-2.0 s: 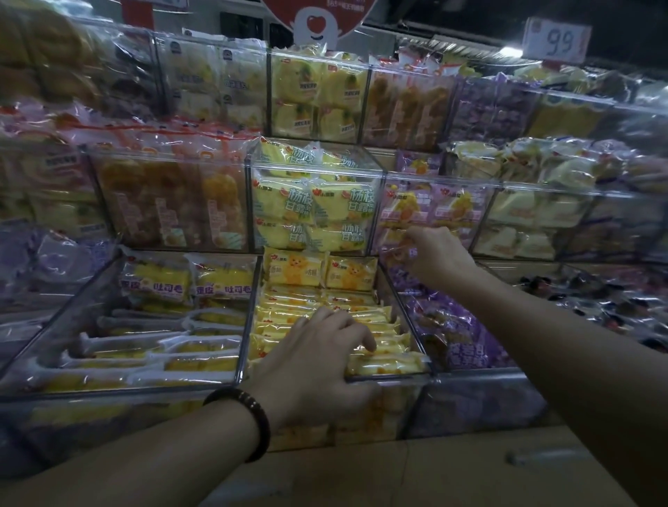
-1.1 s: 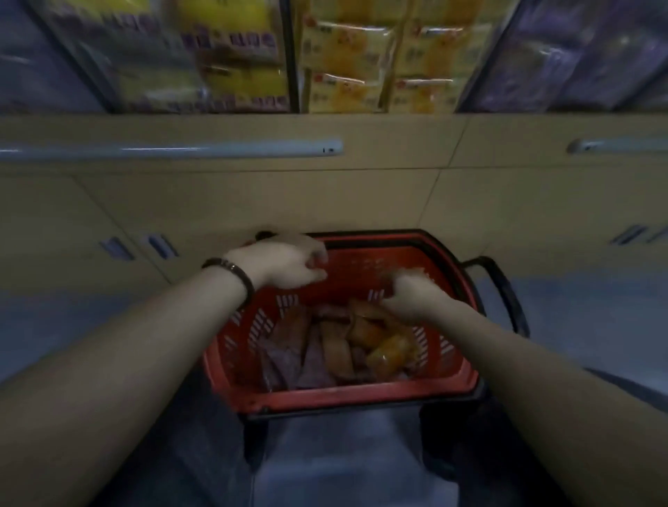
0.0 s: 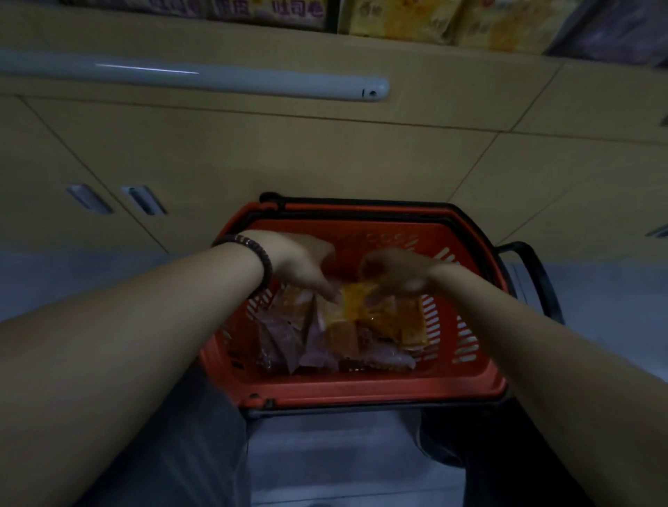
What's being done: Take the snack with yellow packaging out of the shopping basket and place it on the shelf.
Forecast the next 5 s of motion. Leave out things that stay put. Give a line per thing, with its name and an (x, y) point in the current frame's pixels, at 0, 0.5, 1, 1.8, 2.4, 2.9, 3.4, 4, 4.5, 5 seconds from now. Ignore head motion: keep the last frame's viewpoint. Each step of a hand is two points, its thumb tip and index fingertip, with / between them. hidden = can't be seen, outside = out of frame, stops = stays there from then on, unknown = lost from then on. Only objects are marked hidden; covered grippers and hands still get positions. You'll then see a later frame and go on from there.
yellow snack packet: (345, 304) (311, 274) (313, 264) (312, 197) outside hidden outside outside outside outside
yellow snack packet: (381, 320) (373, 312) (364, 322) (388, 197) outside hidden outside outside outside outside
left hand: (345, 296)/(332, 259) (319, 280)/(300, 268) (322, 270)/(316, 253) (326, 195)/(317, 186) (376, 43)/outside unknown
right hand: (366, 303)/(361, 280) (367, 313)/(367, 299) (358, 328)/(365, 301) (391, 208)/(376, 209) (525, 63)/outside unknown

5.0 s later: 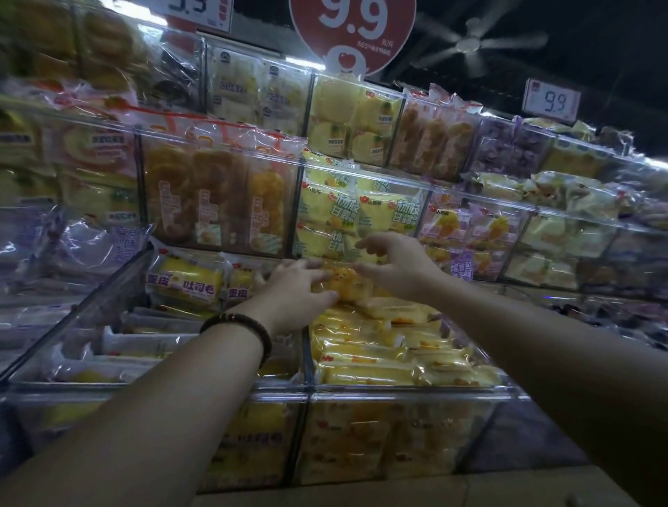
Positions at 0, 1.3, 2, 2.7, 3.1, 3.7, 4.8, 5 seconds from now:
yellow snack packet: (396, 309) (385, 293) (403, 296) stops
left hand: (340, 286)/(336, 269) (330, 299)/(352, 277) (399, 324)/(415, 322) outside outside outside outside outside
right hand: (351, 266)/(354, 246) (384, 299)/(389, 289) (484, 430)/(480, 409) outside outside outside outside outside

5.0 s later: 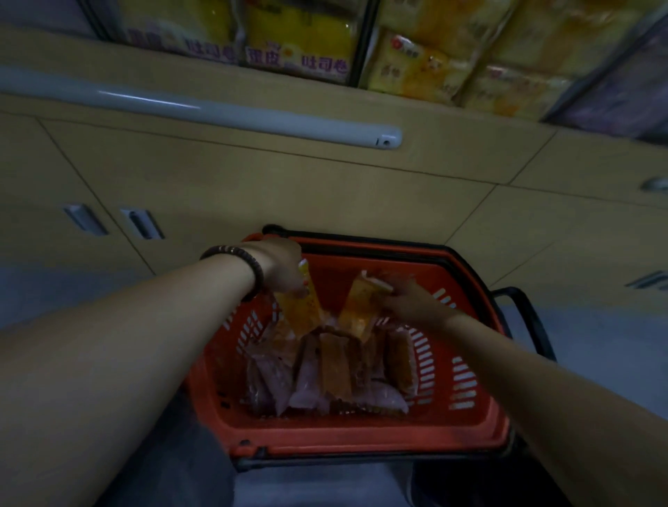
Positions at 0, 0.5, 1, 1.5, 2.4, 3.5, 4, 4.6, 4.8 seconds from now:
yellow snack packet: (299, 300) (329, 270) (392, 208) outside outside outside stops
yellow snack packet: (363, 305) (400, 267) (481, 227) outside outside outside stops
left hand: (307, 290)/(283, 281) (319, 268)/(317, 262) (378, 196)/(359, 190) unknown
right hand: (374, 298)/(364, 291) (423, 250)/(411, 242) (486, 206)/(466, 208) outside outside (591, 66)/(590, 71) (376, 330)/(379, 321) (318, 389)/(325, 376) (330, 370)/(333, 377)

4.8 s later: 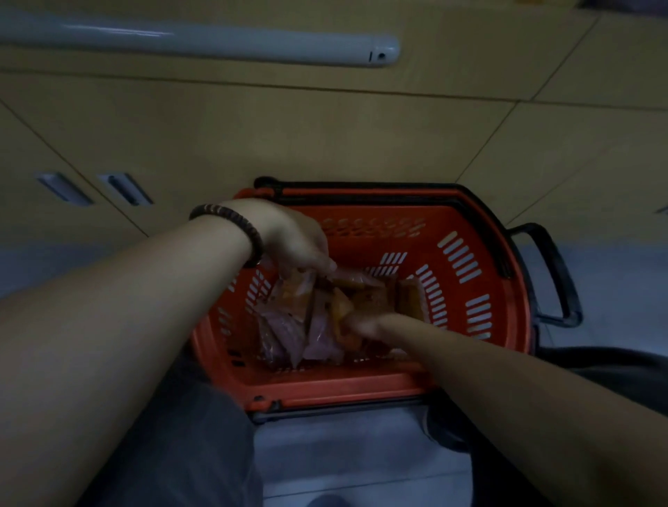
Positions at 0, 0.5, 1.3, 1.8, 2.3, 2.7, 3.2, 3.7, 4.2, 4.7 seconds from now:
yellow snack packet: (343, 319) (343, 259) (304, 237) (307, 232) (295, 212) (312, 165) (369, 96) (382, 147) outside hidden
yellow snack packet: (295, 294) (295, 294) (295, 294) (295, 290) (320, 278) (412, 153) (508, 84) (492, 157) outside hidden
left hand: (338, 267)/(322, 273) (334, 255)/(323, 240) (301, 236)/(278, 226) (303, 226)/(283, 218) (292, 210)/(272, 203) (311, 165)/(300, 161) (367, 95)/(365, 92) (411, 119)/(399, 130) outside unknown
right hand: (340, 322)/(345, 329) (373, 247)/(364, 258) (366, 307)/(367, 305) (268, 302)/(284, 293) (323, 287)/(313, 249) (425, 136)/(445, 140) (550, 83)/(536, 80) (489, 113)/(475, 105) outside unknown

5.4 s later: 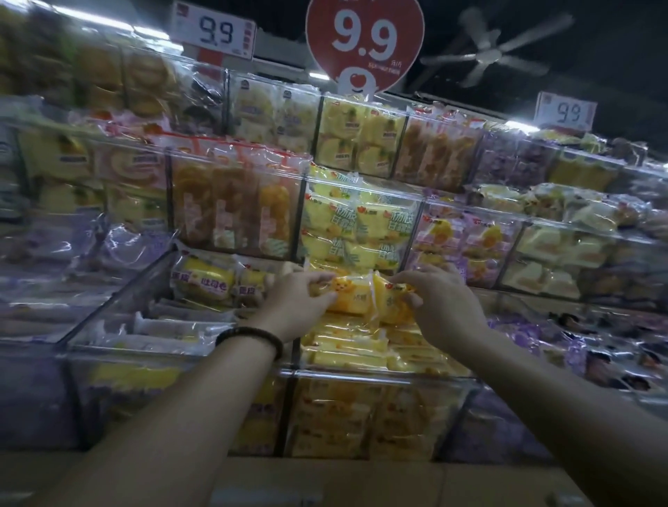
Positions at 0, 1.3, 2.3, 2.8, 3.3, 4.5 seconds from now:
yellow snack packet: (398, 299) (411, 306) stops
left hand: (335, 287)/(342, 271) outside outside outside outside outside
right hand: (403, 292)/(391, 273) (433, 465)/(434, 469) outside outside outside outside

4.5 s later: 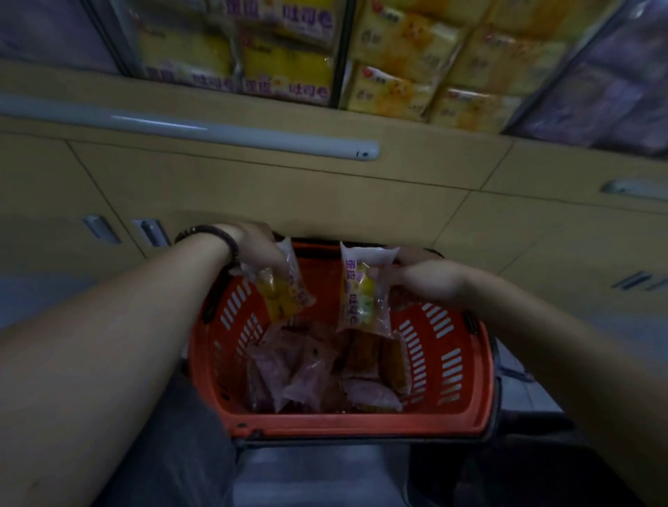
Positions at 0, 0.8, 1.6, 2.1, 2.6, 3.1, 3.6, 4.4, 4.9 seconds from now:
white and yellow toast roll packet: (279, 282) (331, 211) (310, 170) outside outside outside outside outside hidden
white and yellow toast roll packet: (366, 290) (403, 228) (376, 221) (377, 39) outside outside outside outside hidden
left hand: (293, 280)/(269, 273) (334, 190)/(331, 199) (325, 188)/(304, 160) outside outside outside outside outside (331, 317)/(322, 309)
right hand: (365, 274)/(360, 278) (410, 206)/(395, 203) (378, 182)/(353, 192) (340, 98)/(361, 45) outside outside outside (404, 75)/(410, 72) (388, 330)/(401, 332)

